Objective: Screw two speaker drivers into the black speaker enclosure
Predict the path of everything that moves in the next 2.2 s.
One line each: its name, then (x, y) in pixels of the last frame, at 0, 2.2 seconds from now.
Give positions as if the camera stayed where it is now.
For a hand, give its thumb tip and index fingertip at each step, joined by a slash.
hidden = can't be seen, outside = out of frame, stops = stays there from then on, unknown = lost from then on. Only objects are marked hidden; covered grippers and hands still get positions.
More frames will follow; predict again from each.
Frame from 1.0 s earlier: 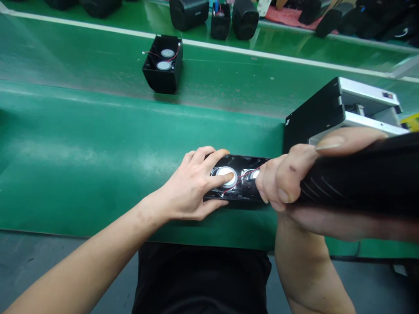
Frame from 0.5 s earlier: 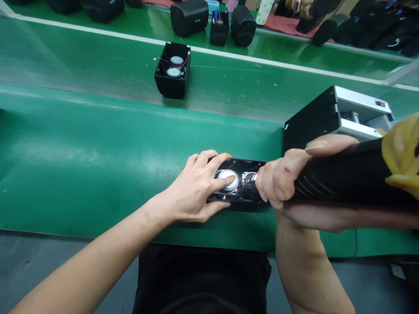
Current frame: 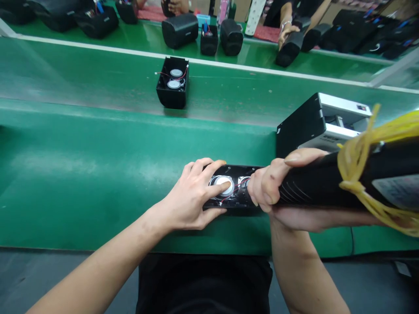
left hand: (222, 207)/(229, 187) (223, 218)/(226, 190)

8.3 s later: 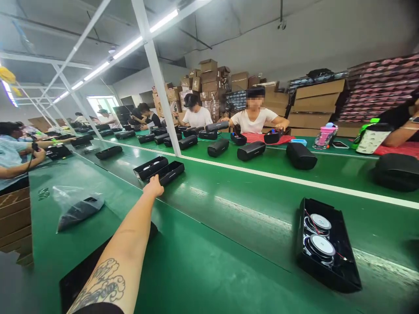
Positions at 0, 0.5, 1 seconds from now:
black speaker enclosure shell: (168, 174) (181, 174) outside
left hand: (166, 185)/(162, 180) (180, 189)/(176, 187) outside

